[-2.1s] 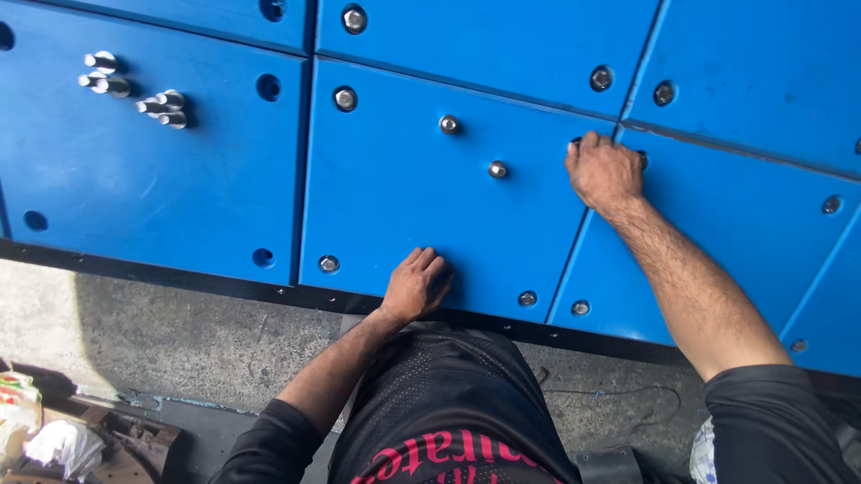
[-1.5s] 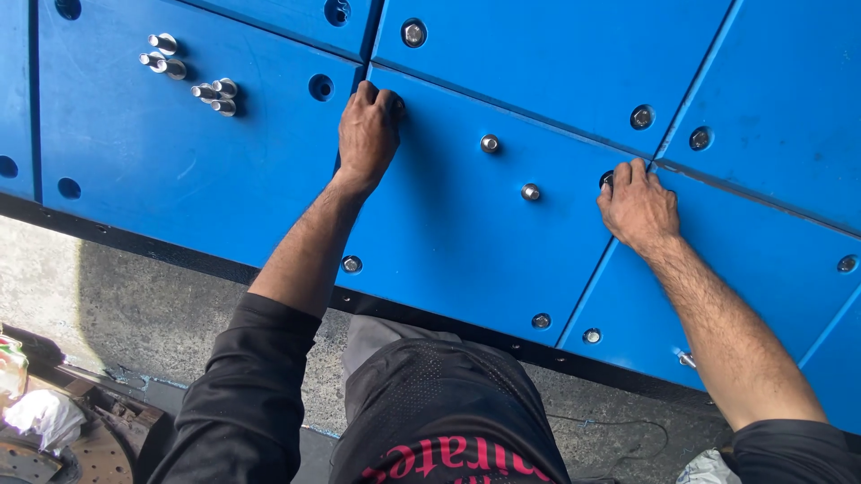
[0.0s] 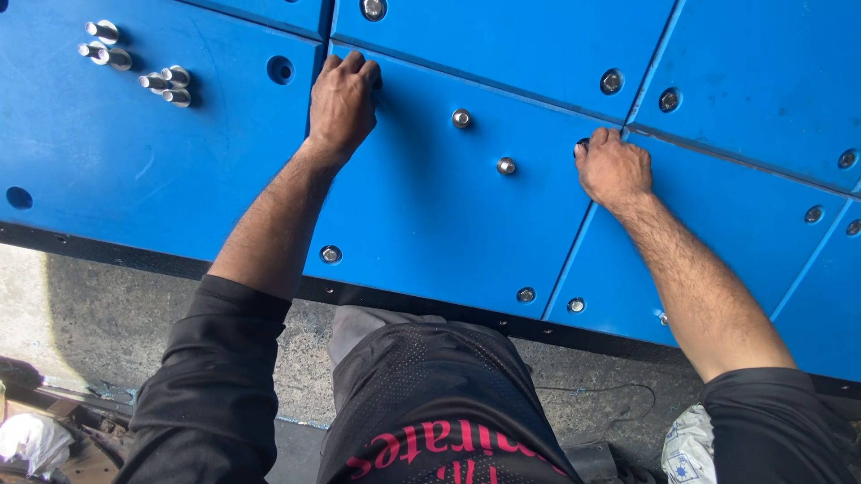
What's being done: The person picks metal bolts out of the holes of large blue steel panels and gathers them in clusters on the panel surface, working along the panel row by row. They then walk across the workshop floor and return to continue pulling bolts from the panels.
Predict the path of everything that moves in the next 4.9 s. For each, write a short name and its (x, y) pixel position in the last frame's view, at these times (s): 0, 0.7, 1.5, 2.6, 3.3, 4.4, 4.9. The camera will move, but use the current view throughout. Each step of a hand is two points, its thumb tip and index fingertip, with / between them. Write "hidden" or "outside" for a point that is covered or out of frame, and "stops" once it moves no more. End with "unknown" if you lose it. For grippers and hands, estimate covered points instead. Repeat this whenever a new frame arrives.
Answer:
steel hex bolt with washer: (461, 120) (461, 120) (461, 120) (458, 126) (398, 293) (365, 254) hidden
steel hex bolt with washer: (506, 167) (506, 167) (506, 167) (499, 168) (460, 299) hidden hidden
left hand: (359, 88)/(369, 79) (366, 100)/(380, 92) (326, 270)/(336, 258) (458, 137)/(464, 125) (407, 299)/(411, 267) outside outside
right hand: (578, 154)/(600, 145) (581, 149)/(602, 152) (527, 304)/(537, 293) (487, 166)/(502, 154) (440, 298)/(473, 285) (288, 22)/(314, 9) (296, 23)/(331, 22)

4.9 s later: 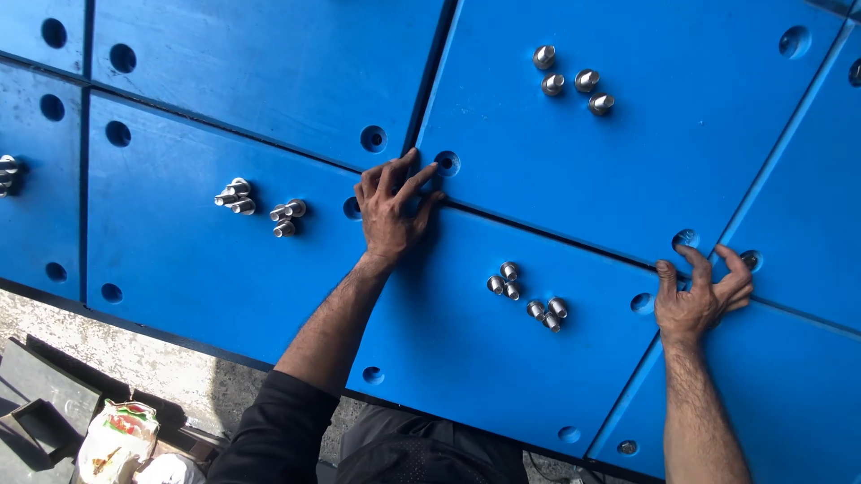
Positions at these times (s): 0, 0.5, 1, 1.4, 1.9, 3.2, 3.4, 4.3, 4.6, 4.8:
steel hex bolt with washer: (600, 104) (600, 104) (600, 104) (600, 104) (600, 104) (600, 104) (600, 104) (798, 37) (788, 44) (790, 43)
right hand: (655, 263)/(676, 256) (651, 265)/(674, 256) (653, 263)/(671, 257) (648, 268)/(670, 256) (645, 268)/(673, 252) (733, 113)/(736, 112) (629, 133)/(646, 116) (799, 51)/(810, 22) (789, 58)/(791, 31) (786, 54)/(794, 39)

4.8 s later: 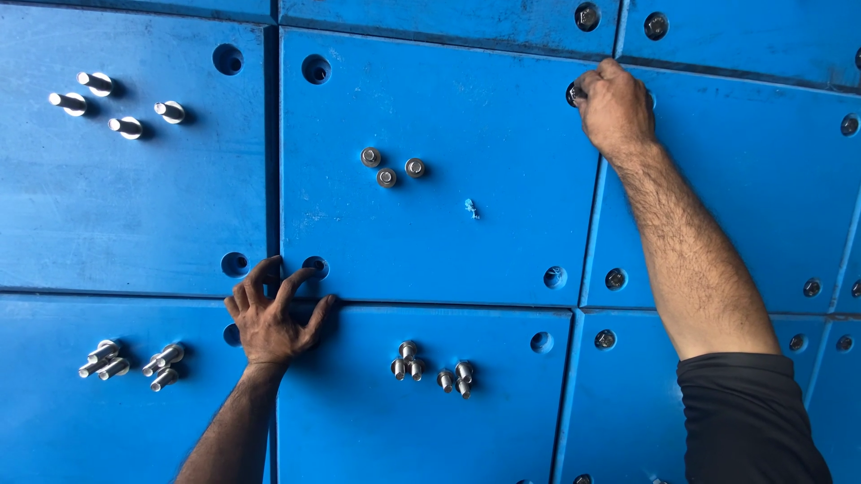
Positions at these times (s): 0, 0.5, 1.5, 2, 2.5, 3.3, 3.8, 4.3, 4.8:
steel hex bolt with washer: (416, 168) (416, 168) (416, 168) (416, 168) (416, 168) (319, 72) (321, 72) (323, 74) (310, 77)
right hand: (578, 102)/(580, 89) (575, 101)/(593, 80) (574, 93)/(599, 91) (571, 85)/(604, 110) (447, 170)/(453, 142) (329, 76)/(318, 52) (331, 78)/(328, 60) (333, 82)/(325, 63) (324, 81)/(317, 70)

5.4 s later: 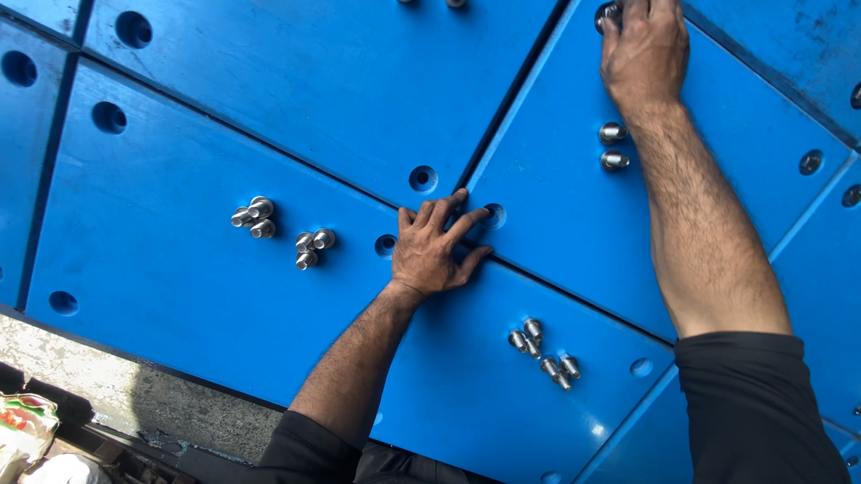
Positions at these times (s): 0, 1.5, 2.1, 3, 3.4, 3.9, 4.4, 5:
steel hex bolt with washer: (613, 160) (613, 160) (613, 160) (619, 160) (614, 200) (595, 328) (588, 296) (514, 223)
right hand: (612, 24)/(629, 4) (603, 10)/(622, 34) (607, 14)/(615, 39) (638, 151)/(658, 143) (610, 199)/(627, 199) (602, 338)/(610, 330) (595, 311)/(611, 297) (513, 232)/(523, 215)

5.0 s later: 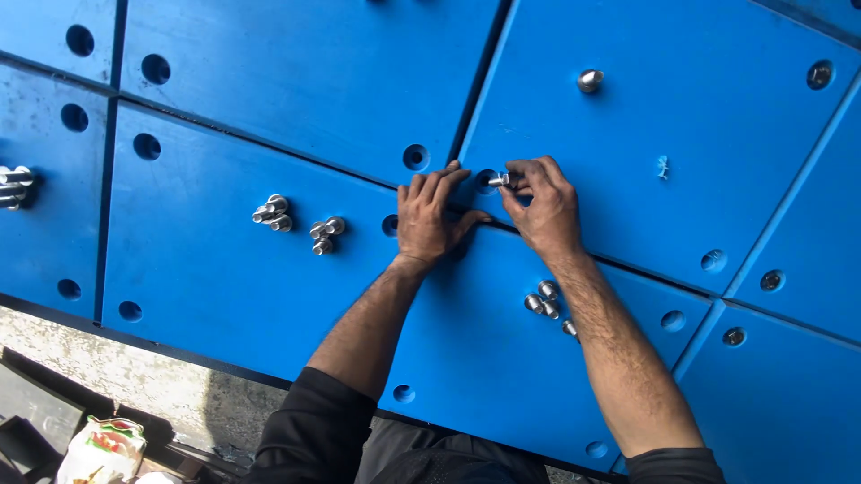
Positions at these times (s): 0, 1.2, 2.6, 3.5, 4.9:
steel hex bolt with washer: (503, 180) (485, 178) stops
steel hex bolt with washer: (589, 82) (589, 82) (589, 82) (589, 82) (706, 324)
left hand: (487, 220)/(463, 171) (484, 217)/(465, 175) (482, 216)/(465, 176) (479, 212)/(465, 174) (563, 230)/(562, 222)
right hand: (503, 188)/(509, 169) (481, 186)/(497, 181) (480, 185)/(515, 177) (481, 187)/(507, 173) (725, 321)/(702, 307)

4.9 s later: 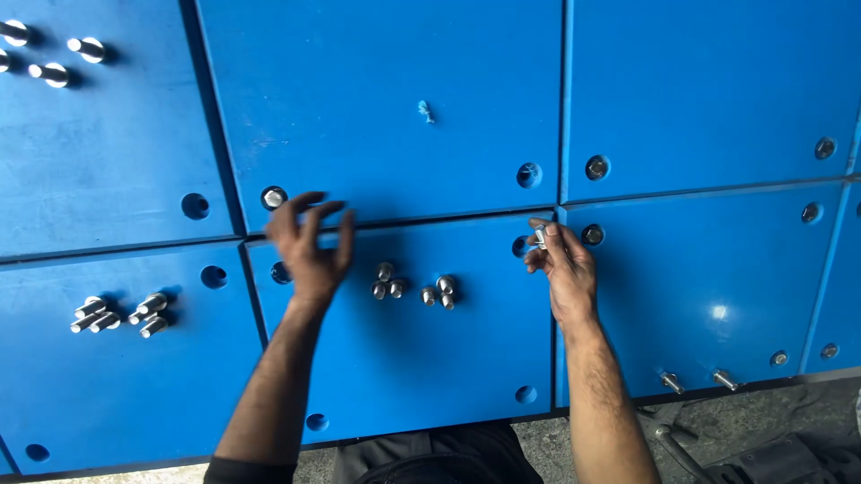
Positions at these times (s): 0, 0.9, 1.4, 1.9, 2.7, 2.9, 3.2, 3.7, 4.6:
steel hex bolt with washer: (541, 238) (562, 198) (525, 176) (525, 174) (527, 172) (526, 171) (524, 166) (525, 172) (524, 177)
left hand: (350, 213)/(339, 207) (418, 166)/(403, 181) (324, 255)/(309, 241) stops
right hand: (549, 228)/(535, 222) (562, 207)/(566, 194) (519, 184)/(527, 166) (525, 178)/(531, 162) (524, 177)/(532, 161) (518, 180)/(540, 168) (512, 170)/(537, 168) (522, 175)/(535, 161) (525, 189)/(536, 167)

